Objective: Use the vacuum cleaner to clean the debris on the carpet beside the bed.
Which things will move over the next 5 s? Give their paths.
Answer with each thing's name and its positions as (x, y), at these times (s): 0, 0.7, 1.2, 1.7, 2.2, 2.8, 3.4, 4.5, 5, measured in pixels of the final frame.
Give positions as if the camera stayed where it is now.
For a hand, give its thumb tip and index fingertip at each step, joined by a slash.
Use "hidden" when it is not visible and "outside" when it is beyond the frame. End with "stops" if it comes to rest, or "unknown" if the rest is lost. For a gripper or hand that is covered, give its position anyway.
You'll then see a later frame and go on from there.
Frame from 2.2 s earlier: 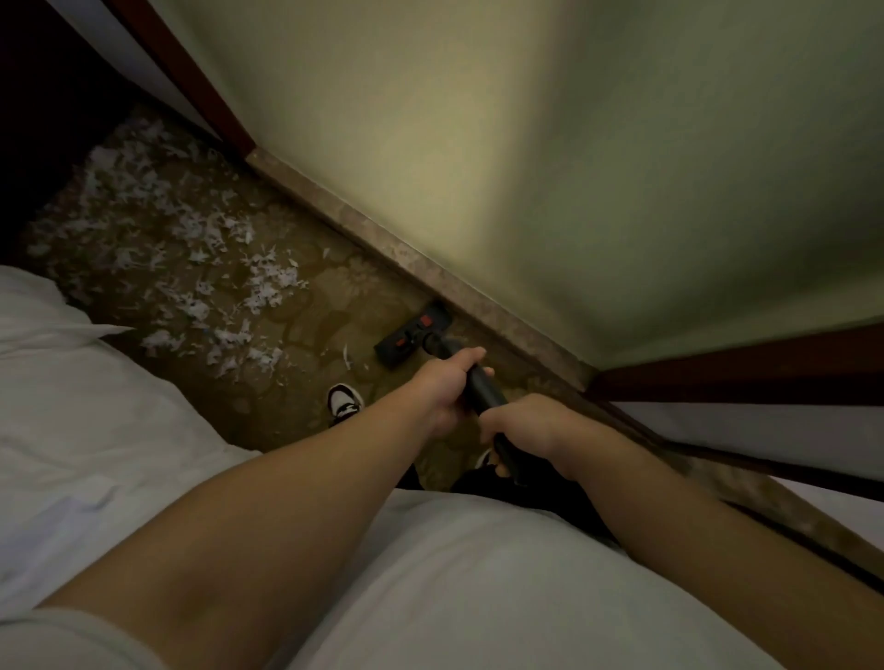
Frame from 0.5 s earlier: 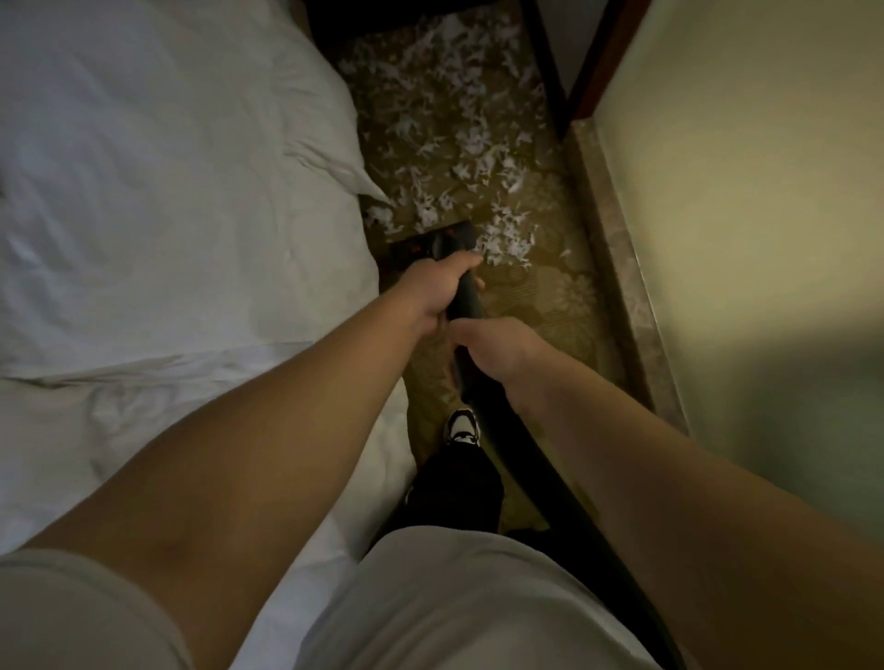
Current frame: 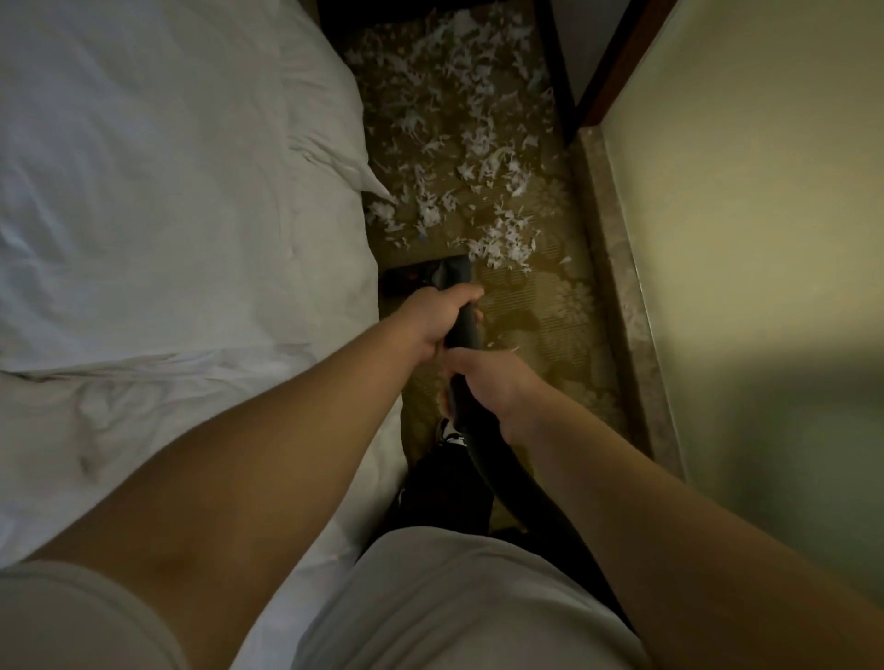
black vacuum cleaner wand with floor head: (463, 327) (610, 503) (651, 572) (523, 498) (568, 440) (664, 443) (581, 266) (444, 134) (547, 229)
left hand: (483, 290)/(480, 312) (622, 454)/(600, 460) (653, 516)/(631, 517) (523, 448)/(514, 455) (582, 396)/(567, 406) (673, 392)/(652, 401) (596, 233)/(578, 249) (453, 106)/(448, 130) (550, 193)/(541, 219)
right hand: (440, 376)/(439, 383) (603, 573)/(595, 574) (659, 663)/(651, 656) (531, 571)/(536, 581) (561, 497)/(560, 505) (662, 504)/(661, 515) (565, 293)/(561, 316) (430, 158)/(431, 170) (556, 261)/(554, 276)

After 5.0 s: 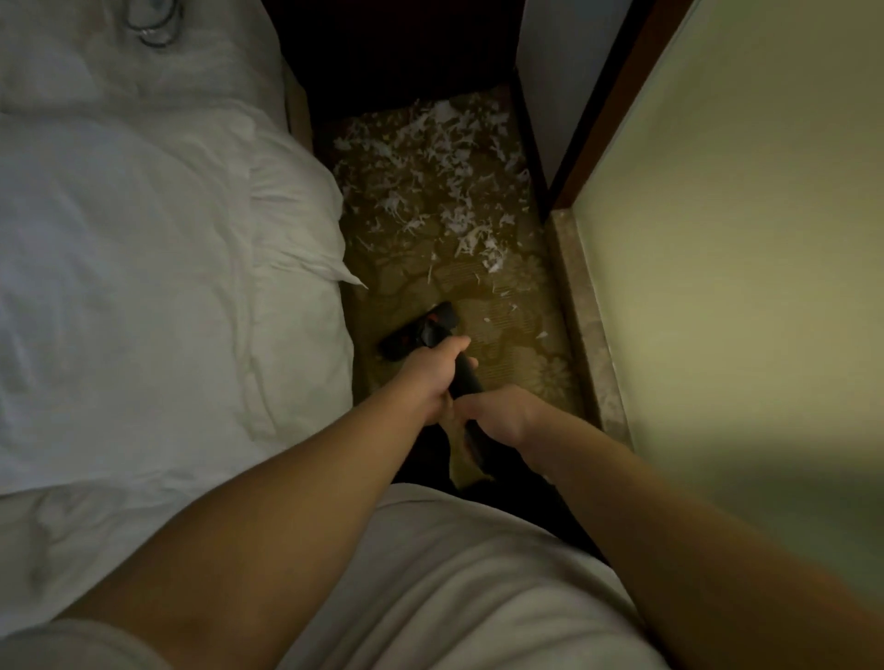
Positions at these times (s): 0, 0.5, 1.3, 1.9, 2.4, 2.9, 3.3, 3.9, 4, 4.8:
black vacuum cleaner wand with floor head: (463, 378) (547, 448) (407, 379) (474, 320) (625, 473) (617, 476) (512, 371) (384, 176) (388, 159) (566, 219)
left hand: (470, 339)/(467, 356) (549, 405)/(540, 414) (409, 341)/(407, 357) (496, 280)/(484, 296) (642, 439)/(628, 450) (633, 440)/(616, 446) (523, 339)/(518, 350) (405, 156)/(407, 168) (411, 138)/(412, 148) (586, 190)/(578, 209)
right hand: (459, 424)/(460, 435) (541, 500)/(543, 508) (403, 422)/(405, 434) (451, 354)/(454, 365) (605, 524)/(600, 534) (603, 535)/(599, 544) (493, 406)/(497, 422) (364, 205)/(364, 216) (367, 190)/(369, 198) (548, 249)/(546, 270)

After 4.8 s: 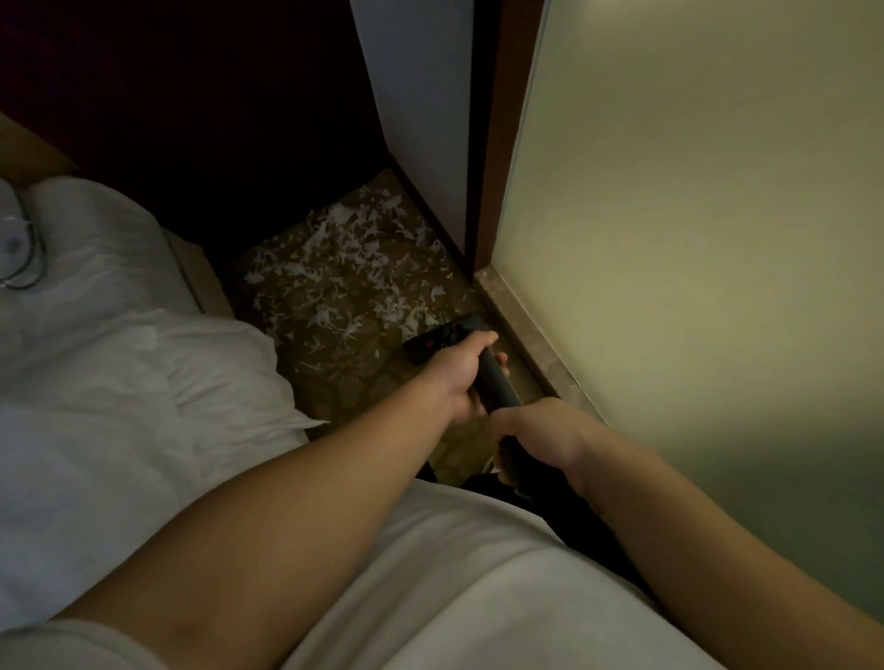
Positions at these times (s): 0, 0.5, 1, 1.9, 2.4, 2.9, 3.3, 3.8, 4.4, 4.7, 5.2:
black vacuum cleaner wand with floor head: (493, 381) (396, 276) (252, 142) (369, 229) (418, 271) (289, 193) (211, 180) (249, 214) (393, 296) (453, 327) (332, 290)
left hand: (500, 339)/(500, 350) (401, 238)/(410, 262) (272, 118)/(276, 135) (382, 204)/(383, 221) (425, 241)/(427, 258) (299, 171)/(304, 187) (219, 155)/(227, 169) (254, 185)/(265, 206) (397, 262)/(404, 281) (457, 288)/(462, 308) (335, 260)/(347, 281)
right hand: (489, 437)/(495, 451) (378, 311)/(386, 327) (222, 168)/(224, 176) (347, 253)/(351, 264) (404, 301)/(410, 318) (280, 217)/(281, 223) (197, 202)/(199, 212) (233, 234)/(237, 244) (381, 330)/(392, 343) (447, 368)/(454, 378) (318, 318)/(324, 327)

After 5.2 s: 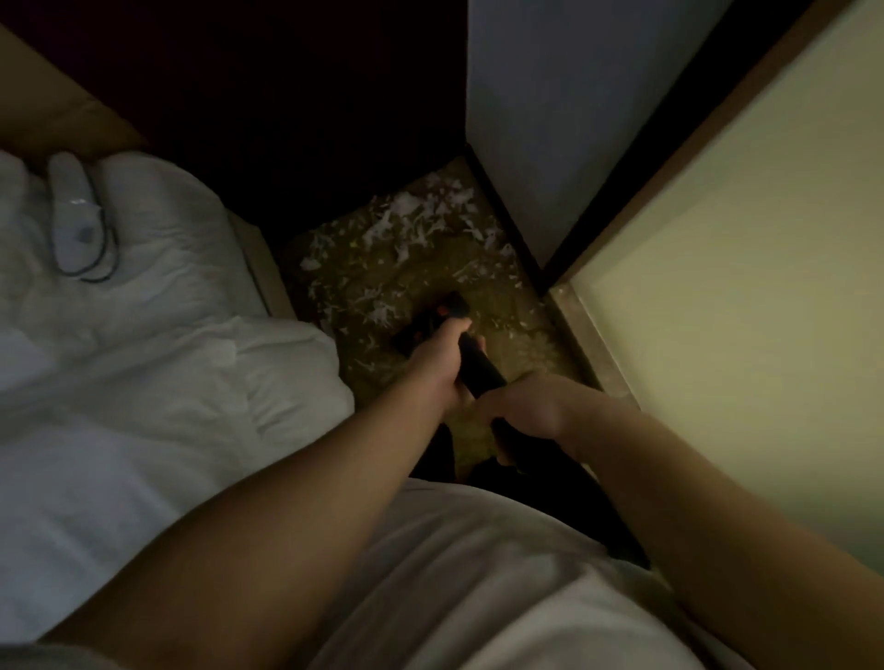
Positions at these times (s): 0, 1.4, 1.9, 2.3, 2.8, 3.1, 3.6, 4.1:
black vacuum cleaner wand with floor head: (478, 369) (391, 406) (550, 513) (595, 476) (522, 287) (477, 195) (453, 190) (440, 271)
left hand: (473, 324)/(476, 341) (389, 359)/(396, 371) (545, 455)/(543, 467) (597, 420)/(591, 431) (532, 249)/(529, 265) (489, 167)/(489, 180) (461, 158)/(462, 171) (444, 235)/(443, 249)
right hand: (479, 420)/(487, 432) (391, 460)/(396, 473) (557, 591)/(560, 600) (594, 545)/(594, 555) (508, 319)/(511, 340) (464, 226)/(465, 238) (443, 223)/(447, 231) (436, 312)/(435, 323)

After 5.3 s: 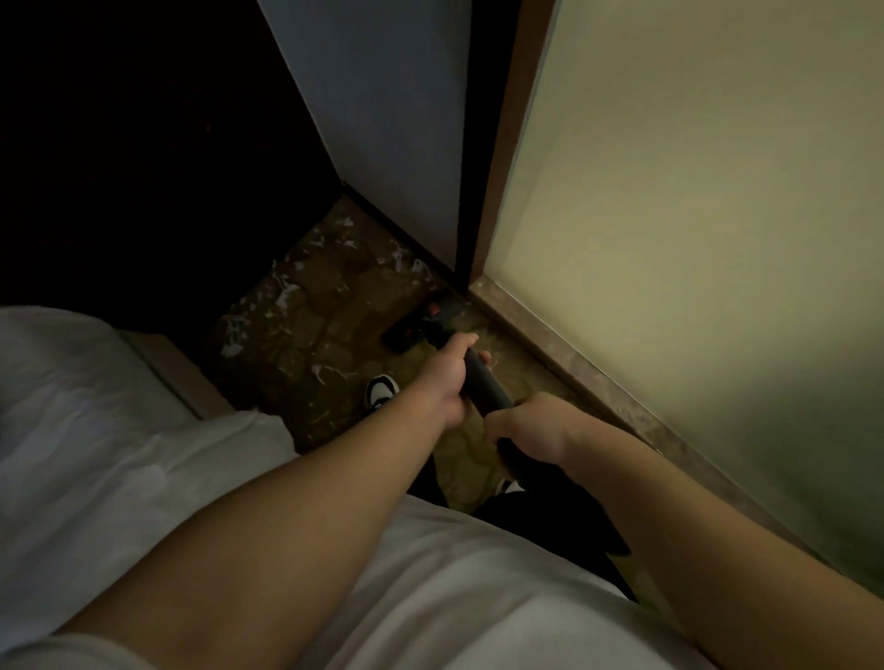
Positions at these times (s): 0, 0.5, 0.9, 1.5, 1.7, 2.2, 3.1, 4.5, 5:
black vacuum cleaner wand with floor head: (485, 385) (355, 263) (323, 250) (408, 323) (467, 373) (609, 498) (312, 439) (514, 512) (537, 501)
left hand: (479, 339)/(480, 351) (359, 230)/(366, 246) (326, 220)/(330, 230) (413, 284)/(416, 299) (468, 330)/(470, 342) (601, 447)/(606, 461) (306, 401)/(312, 412) (486, 469)/(489, 475) (510, 448)/(507, 454)
right hand: (482, 433)/(492, 443) (352, 298)/(360, 308) (321, 286)/(323, 295) (409, 366)/(413, 376) (465, 418)/(475, 429) (622, 569)/(623, 579) (318, 486)/(327, 498) (556, 568)/(566, 578) (575, 570)/(585, 572)

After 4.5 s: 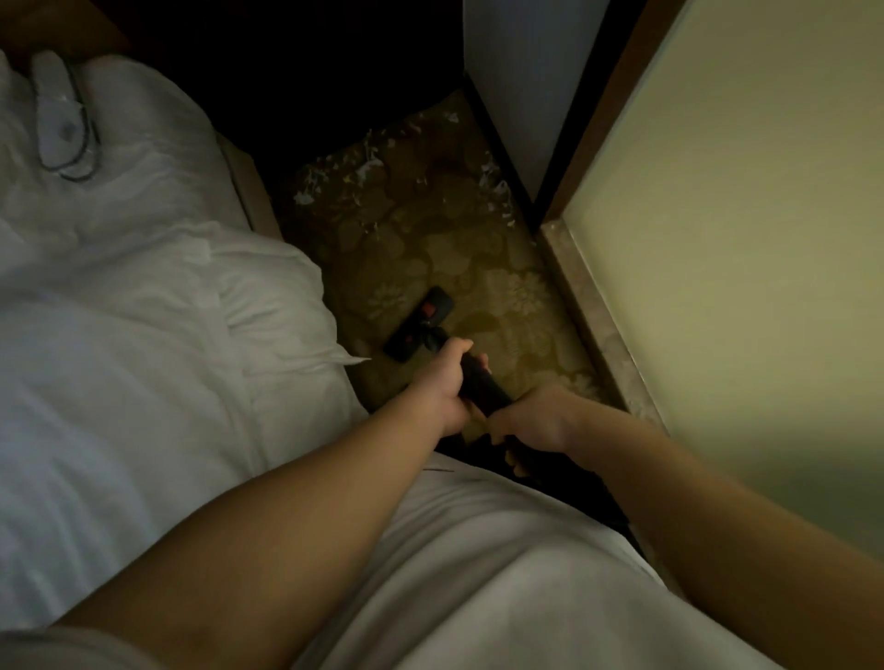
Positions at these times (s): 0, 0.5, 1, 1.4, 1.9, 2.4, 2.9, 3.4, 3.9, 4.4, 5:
black vacuum cleaner wand with floor head: (482, 385) (507, 375) (380, 232) (270, 142) (246, 133) (287, 173) (394, 243) (471, 255) (383, 141) (293, 74) (285, 81)
left hand: (476, 345)/(476, 354) (505, 325)/(500, 339) (384, 195)/(389, 212) (282, 112)/(291, 134) (252, 104)/(258, 118) (295, 146)/(299, 161) (401, 208)/(406, 230) (480, 217)/(480, 245) (393, 107)/(393, 125) (309, 54)/(311, 72) (297, 55)/(299, 73)
right hand: (496, 437)/(501, 449) (511, 431)/(520, 441) (377, 271)/(382, 283) (246, 167)/(251, 186) (230, 157)/(236, 169) (275, 199)/(279, 210) (381, 274)/(391, 292) (460, 295)/(463, 309) (363, 169)/(369, 188) (270, 93)/(271, 103) (266, 100)/(276, 115)

